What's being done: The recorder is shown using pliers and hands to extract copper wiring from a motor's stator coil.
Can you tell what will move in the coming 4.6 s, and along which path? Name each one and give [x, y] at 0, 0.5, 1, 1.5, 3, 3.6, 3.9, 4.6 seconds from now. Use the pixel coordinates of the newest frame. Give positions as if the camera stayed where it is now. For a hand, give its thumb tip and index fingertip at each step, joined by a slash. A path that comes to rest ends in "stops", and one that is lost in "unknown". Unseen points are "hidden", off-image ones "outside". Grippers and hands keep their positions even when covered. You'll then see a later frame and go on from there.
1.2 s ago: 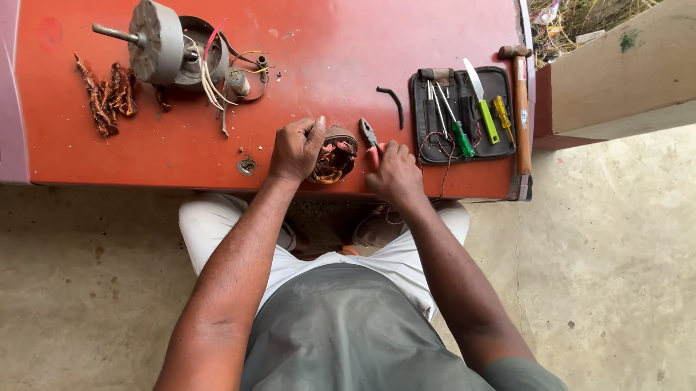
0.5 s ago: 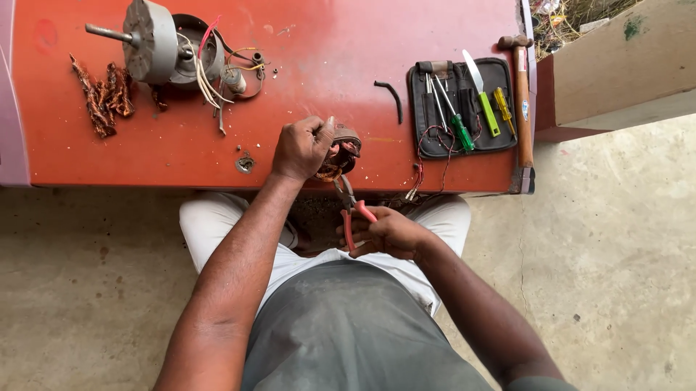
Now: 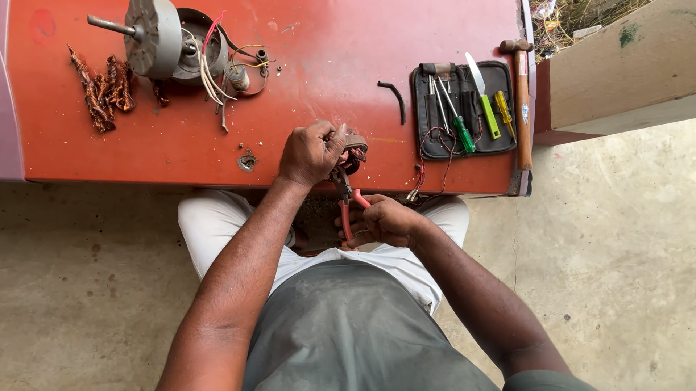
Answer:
left hand: [345, 127]/[336, 145] [349, 131]/[337, 148] [331, 120]/[325, 144] [322, 122]/[313, 146] [336, 133]/[333, 150] [335, 132]/[331, 148] [317, 118]/[315, 143] [327, 125]/[329, 145]
right hand: [362, 218]/[342, 204] [359, 218]/[343, 205] [345, 226]/[337, 210] [346, 225]/[334, 202] [337, 204]/[337, 205] [328, 204]/[327, 204] [329, 210]/[332, 206] [345, 210]/[337, 204]

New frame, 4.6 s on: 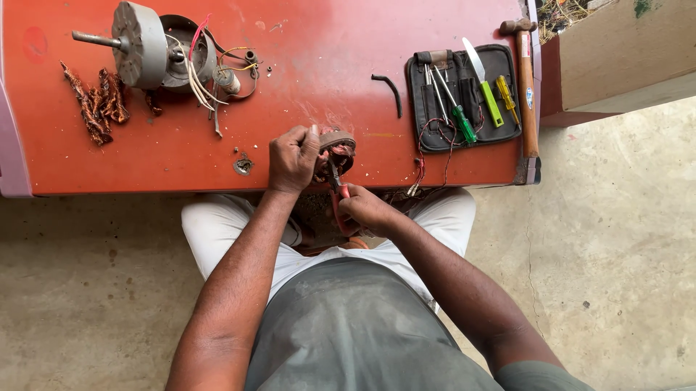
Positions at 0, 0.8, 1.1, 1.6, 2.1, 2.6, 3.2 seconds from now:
red-handled pliers: [340, 190] [349, 191] [378, 198] [361, 148] [369, 159] stops
left hand: [315, 126]/[319, 145] [325, 131]/[323, 144] [310, 120]/[306, 142] [309, 118]/[308, 142] [300, 115]/[307, 141] [306, 117]/[308, 142] [300, 124]/[301, 148]
right hand: [341, 210]/[333, 204] [338, 202]/[346, 211] [361, 217]/[362, 216] [363, 166]/[373, 144] [331, 173]/[330, 165] [323, 176]/[322, 159] [325, 191]/[326, 187]

